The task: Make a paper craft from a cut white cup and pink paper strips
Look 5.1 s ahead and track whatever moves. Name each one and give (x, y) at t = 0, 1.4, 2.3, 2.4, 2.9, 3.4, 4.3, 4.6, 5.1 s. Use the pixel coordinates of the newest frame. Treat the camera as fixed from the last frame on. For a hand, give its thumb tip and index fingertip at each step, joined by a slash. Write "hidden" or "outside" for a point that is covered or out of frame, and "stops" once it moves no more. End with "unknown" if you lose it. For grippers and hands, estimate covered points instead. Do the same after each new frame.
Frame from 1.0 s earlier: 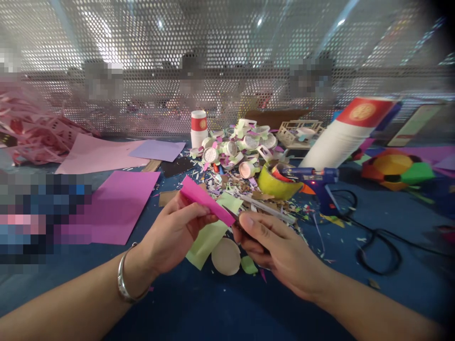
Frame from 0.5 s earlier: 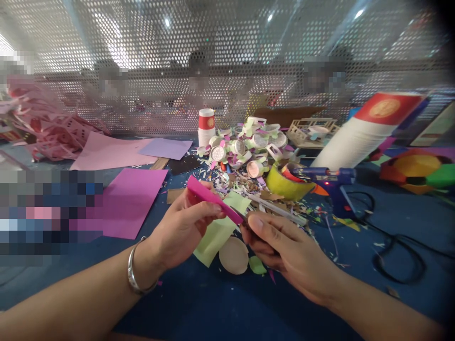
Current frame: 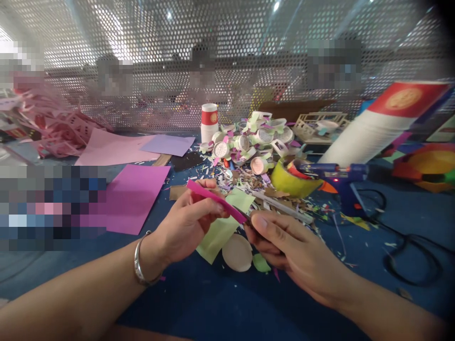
folded magenta paper: (215, 200) (220, 202) (221, 198) (221, 198) (214, 195) (213, 200) (222, 209) (225, 211) (213, 203)
small scissors: (249, 223) (257, 220) (265, 223) (265, 223) (262, 213) (264, 217) stops
left hand: (225, 206)/(220, 192) (236, 210)/(222, 189) (226, 195)/(231, 201) (227, 196)/(234, 203) (215, 185)/(220, 191) (208, 186)/(209, 191) (215, 196)/(225, 198) (213, 196)/(225, 199) (220, 199)/(218, 200)
right hand: (252, 216)/(257, 245) (256, 209)/(265, 244) (258, 210)/(268, 240) (259, 210)/(268, 240) (266, 213)/(273, 241) (254, 226)/(271, 232) (259, 224)/(279, 238) (258, 222)/(278, 238) (253, 227)/(274, 239)

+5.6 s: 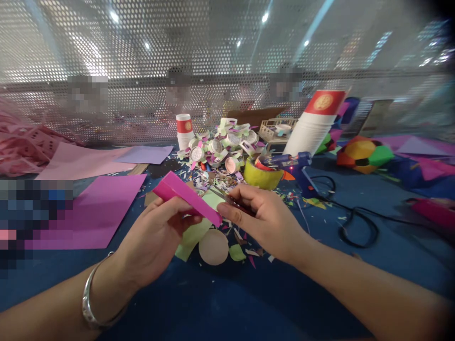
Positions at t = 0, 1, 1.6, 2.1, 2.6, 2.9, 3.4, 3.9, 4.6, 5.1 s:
folded magenta paper: (185, 196) (192, 237) (203, 213) (202, 223) (199, 206) (189, 192) (193, 196) (194, 199) (196, 204) (198, 208)
small scissors: (230, 199) (234, 190) (240, 190) (235, 194) (237, 190) (234, 189) (231, 195) (231, 198) (233, 202) (234, 203)
left hand: (195, 201)/(199, 199) (210, 205)/(222, 224) (199, 198)/(197, 196) (211, 211)/(196, 190) (204, 202)/(204, 208) (191, 188)/(190, 189) (197, 192)/(195, 198) (197, 196)/(195, 202) (201, 200)/(201, 205) (205, 202)/(203, 210)
right hand: (218, 210)/(232, 215) (221, 208)/(225, 209) (224, 206)/(230, 208) (220, 205)/(227, 211) (225, 199)/(232, 206) (237, 185)/(236, 207) (226, 199)/(240, 219) (227, 202)/(247, 224) (223, 208)/(249, 225) (220, 212)/(246, 227)

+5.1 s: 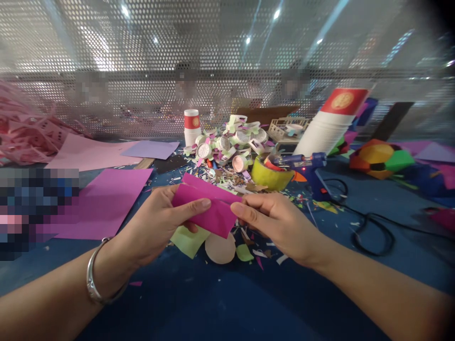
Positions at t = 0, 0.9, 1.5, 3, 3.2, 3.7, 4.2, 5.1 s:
folded magenta paper: (207, 205) (215, 215) (216, 217) (219, 220) (219, 219) (219, 218) (220, 219) (199, 205)
left hand: (215, 199)/(212, 207) (223, 209)/(218, 214) (223, 208)/(224, 209) (225, 210)/(226, 217) (225, 209)/(226, 217) (225, 208)/(228, 216) (222, 202)/(226, 210) (200, 184)/(199, 184)
right hand: (231, 210)/(256, 227) (229, 207)/(244, 231) (228, 210)/(246, 229) (226, 212)/(246, 230) (225, 211)/(245, 229) (224, 206)/(236, 228) (224, 206)/(235, 225) (230, 199)/(250, 219)

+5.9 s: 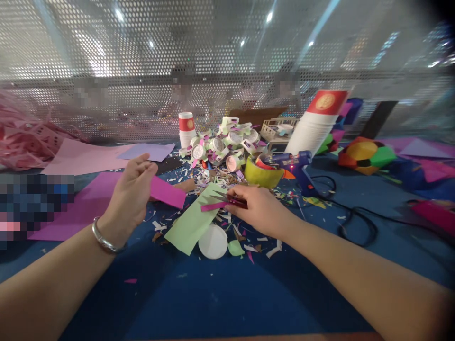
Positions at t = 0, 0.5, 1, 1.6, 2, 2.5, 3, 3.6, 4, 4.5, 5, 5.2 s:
folded magenta paper: (166, 192) (149, 204) stops
small scissors: (231, 199) (229, 196) (228, 203) (220, 219) (216, 222) (217, 219) (223, 199) (229, 191) (225, 190) (217, 195) (210, 198) (210, 199)
narrow magenta paper strip: (214, 206) (214, 199) (199, 200) (198, 220) (199, 200) (196, 194) (202, 206) (214, 222) (216, 215) (223, 217) (230, 228) (229, 228)
left hand: (159, 162)/(152, 154) (175, 174)/(176, 168) (194, 189)/(197, 203) (213, 214)/(218, 194) (209, 199)/(203, 201) (204, 188)/(198, 195) (207, 196)/(203, 186) (217, 217)/(214, 202) (215, 207)/(216, 198) (217, 204)/(198, 192) (220, 210)/(213, 207) (222, 212)/(214, 208)
right hand: (224, 206)/(229, 205) (228, 202)/(233, 204) (227, 208)/(222, 203) (225, 220)/(214, 217) (222, 226)/(209, 215) (223, 225)/(212, 217) (214, 207)/(216, 204) (217, 198)/(221, 201) (226, 188)/(226, 203) (214, 199)/(221, 210) (210, 205)/(218, 218) (210, 208)/(217, 219)

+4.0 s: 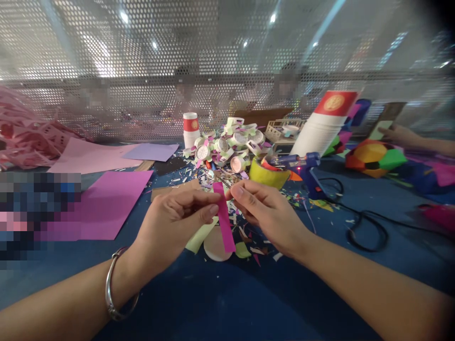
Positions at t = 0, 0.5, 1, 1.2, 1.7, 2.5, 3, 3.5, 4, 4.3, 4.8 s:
small scissors: (232, 191) (224, 197) (217, 200) (217, 200) (219, 198) (226, 205) (226, 209) (231, 202) (232, 203) (239, 192) (242, 193)
narrow magenta paper strip: (224, 217) (230, 219) (238, 230) (237, 231) (238, 227) (207, 203) (207, 198) (216, 198) (215, 196) (215, 195) (220, 219)
left hand: (222, 209)/(223, 199) (224, 206)/(205, 193) (228, 211)/(220, 208) (230, 214)/(221, 210) (228, 213)/(219, 209) (211, 196)/(201, 190) (221, 203)/(208, 196) (221, 203)/(219, 202) (216, 200)/(216, 201) (221, 203)/(215, 198) (222, 199)/(227, 209)
right hand: (234, 189)/(233, 204) (222, 200)/(229, 211) (218, 206)/(225, 220) (218, 209)/(224, 221) (222, 202)/(234, 220) (216, 217)/(223, 218) (217, 217)/(218, 216) (219, 211)/(224, 209) (216, 215)/(225, 214) (226, 198)/(229, 201) (226, 202)/(230, 201)

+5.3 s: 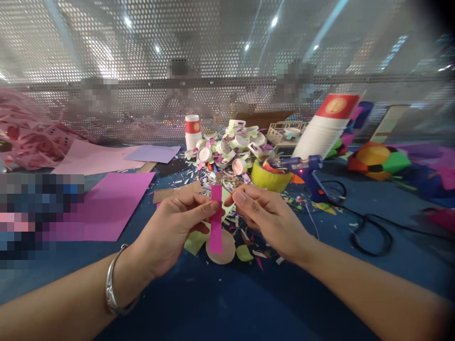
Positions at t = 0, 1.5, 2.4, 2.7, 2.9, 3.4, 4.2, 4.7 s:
small scissors: (236, 193) (230, 203) (228, 200) (223, 207) (227, 206) (244, 197) (245, 184) (229, 205)
narrow magenta paper strip: (216, 219) (211, 209) (200, 193) (195, 181) (197, 205) (211, 203) (212, 209) (211, 201)
left hand: (221, 202)/(218, 212) (218, 206)/(212, 222) (209, 192)/(209, 195) (201, 184)/(197, 185) (204, 186)/(194, 189) (212, 198)/(201, 193) (219, 212)/(228, 189) (217, 207)/(221, 173)
right hand: (234, 195)/(235, 211) (231, 203)/(247, 224) (229, 201)/(243, 221) (223, 210)/(236, 226) (219, 218)/(233, 224) (230, 202)/(235, 206) (241, 190)/(242, 202) (226, 207)/(230, 222)

